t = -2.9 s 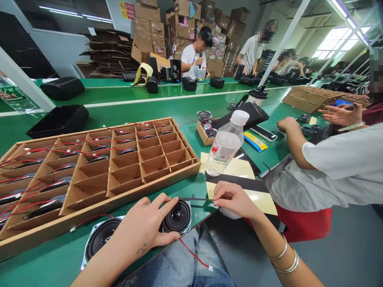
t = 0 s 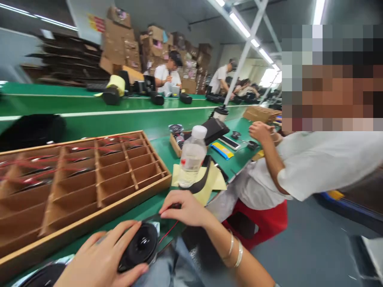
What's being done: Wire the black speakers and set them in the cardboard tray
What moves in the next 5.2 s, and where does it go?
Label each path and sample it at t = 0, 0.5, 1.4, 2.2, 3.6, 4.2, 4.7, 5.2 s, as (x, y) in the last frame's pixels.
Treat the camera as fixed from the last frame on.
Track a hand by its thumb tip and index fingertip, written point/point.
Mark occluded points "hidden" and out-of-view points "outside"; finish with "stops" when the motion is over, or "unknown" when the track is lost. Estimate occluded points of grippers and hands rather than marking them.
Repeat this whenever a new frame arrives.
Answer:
black speaker with red wire: (141, 244) (141, 249) (143, 248) (143, 248) (135, 237) (136, 237) (135, 238) (133, 249)
black speaker with red wire: (43, 278) (43, 278) (43, 278) (43, 278) (43, 278) (43, 278) (43, 278) outside
thin black foam strip: (156, 217) (153, 222) (159, 227) (159, 230) hidden hidden hidden hidden
thin black foam strip: hidden hidden hidden hidden hidden (221, 193) (230, 219) (251, 276)
left hand: (138, 258)/(138, 228) (138, 268)/(141, 229) (141, 263)/(149, 225) (146, 263)/(154, 228) (134, 247)/(140, 221) (134, 247)/(138, 221) (134, 257)/(127, 217) outside/(50, 273)
right hand: (158, 218)/(158, 217) (160, 220)/(160, 220) (161, 231)/(160, 232) (157, 237)/(155, 239) (186, 196)/(180, 197) (236, 199)/(235, 197) unknown

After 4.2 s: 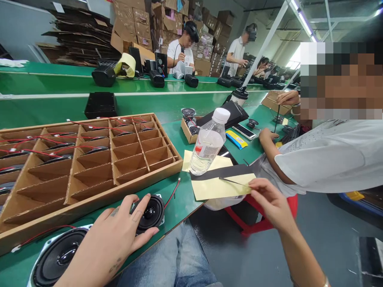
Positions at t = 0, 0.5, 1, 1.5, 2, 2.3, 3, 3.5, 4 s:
black speaker with red wire: (149, 213) (148, 214) (147, 224) stops
black speaker with red wire: (61, 257) (61, 257) (60, 263) outside outside outside outside outside outside
thin black foam strip: (235, 183) (246, 210) (269, 272) outside (73, 283) (62, 275) (66, 272) outside (71, 260)
left hand: (147, 221)/(150, 199) (148, 230)/(141, 194) (73, 261)/(78, 232) outside/(61, 273) outside/(44, 274) outside/(37, 277) outside/(46, 278) outside outside

